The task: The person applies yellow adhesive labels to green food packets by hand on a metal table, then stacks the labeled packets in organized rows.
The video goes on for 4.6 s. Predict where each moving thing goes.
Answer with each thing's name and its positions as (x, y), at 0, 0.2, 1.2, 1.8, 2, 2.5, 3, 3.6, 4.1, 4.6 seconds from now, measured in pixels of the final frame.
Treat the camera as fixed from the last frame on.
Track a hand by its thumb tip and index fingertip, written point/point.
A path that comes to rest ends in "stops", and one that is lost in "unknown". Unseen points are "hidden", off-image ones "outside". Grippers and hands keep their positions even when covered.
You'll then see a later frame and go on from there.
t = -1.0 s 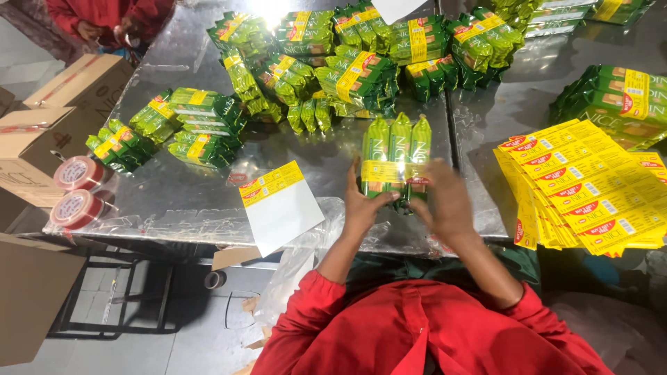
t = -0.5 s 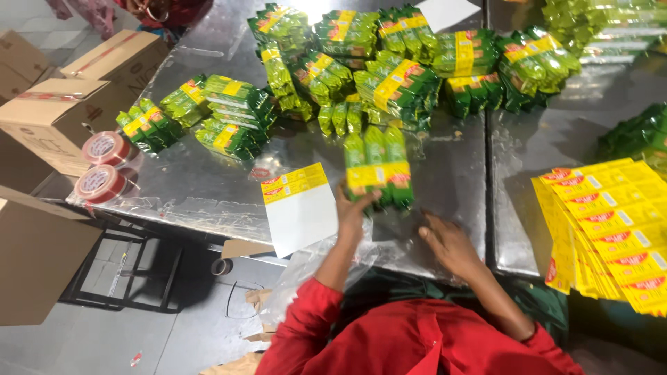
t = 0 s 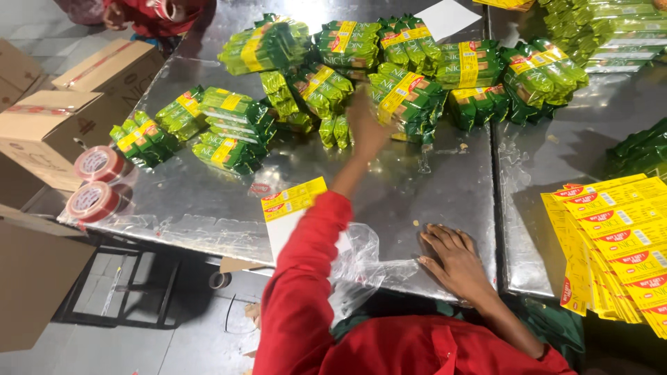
green packet bundle with yellow label: (261, 48) (243, 71) stops
green packet bundle with yellow label: (401, 96) (396, 94) (310, 65) (310, 65) (310, 65) (310, 65) hidden hidden hidden hidden
green packet bundle with yellow label: (476, 104) (476, 104) (476, 104) (467, 108) (432, 140) (386, 170) (284, 43) (285, 57) stops
green packet bundle with yellow label: (468, 64) (468, 64) (468, 64) (468, 64) (468, 64) (468, 64) (468, 64) (427, 124) (386, 91) (355, 29)
left hand: (396, 117)/(365, 89) (430, 129)/(441, 101) (375, 75)/(375, 53) (491, 140)/(488, 110) (457, 179)/(447, 150) (406, 189)/(387, 149) (367, 70)/(348, 28) (440, 146)/(415, 111) (397, 119)/(387, 69) (428, 178)/(415, 146)

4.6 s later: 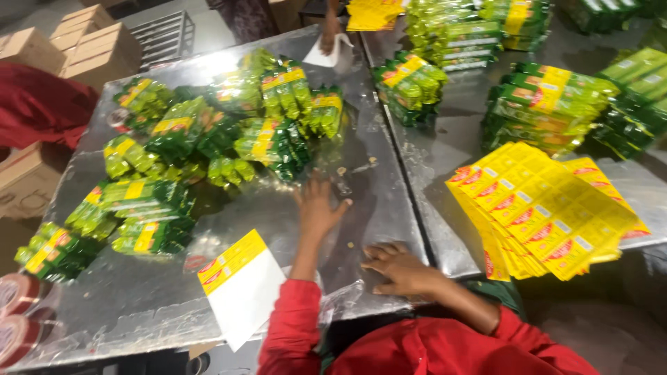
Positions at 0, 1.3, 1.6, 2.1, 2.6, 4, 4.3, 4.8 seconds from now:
stack of labeled green packets: (411, 82) (337, 190) (359, 195) (297, 134) (201, 191) (195, 195) stops
left hand: (349, 202)/(327, 175) (314, 184)/(304, 179) (330, 187)/(332, 175) (280, 192)/(296, 184) (227, 220)/(233, 212) (278, 192)/(275, 186) (279, 191)/(277, 184) (285, 188)/(284, 183)
right hand: (373, 287)/(363, 261) (356, 166)/(357, 163) (377, 186)/(365, 181) (316, 136)/(309, 112) (217, 178)/(232, 164) (328, 258)/(319, 241) stops

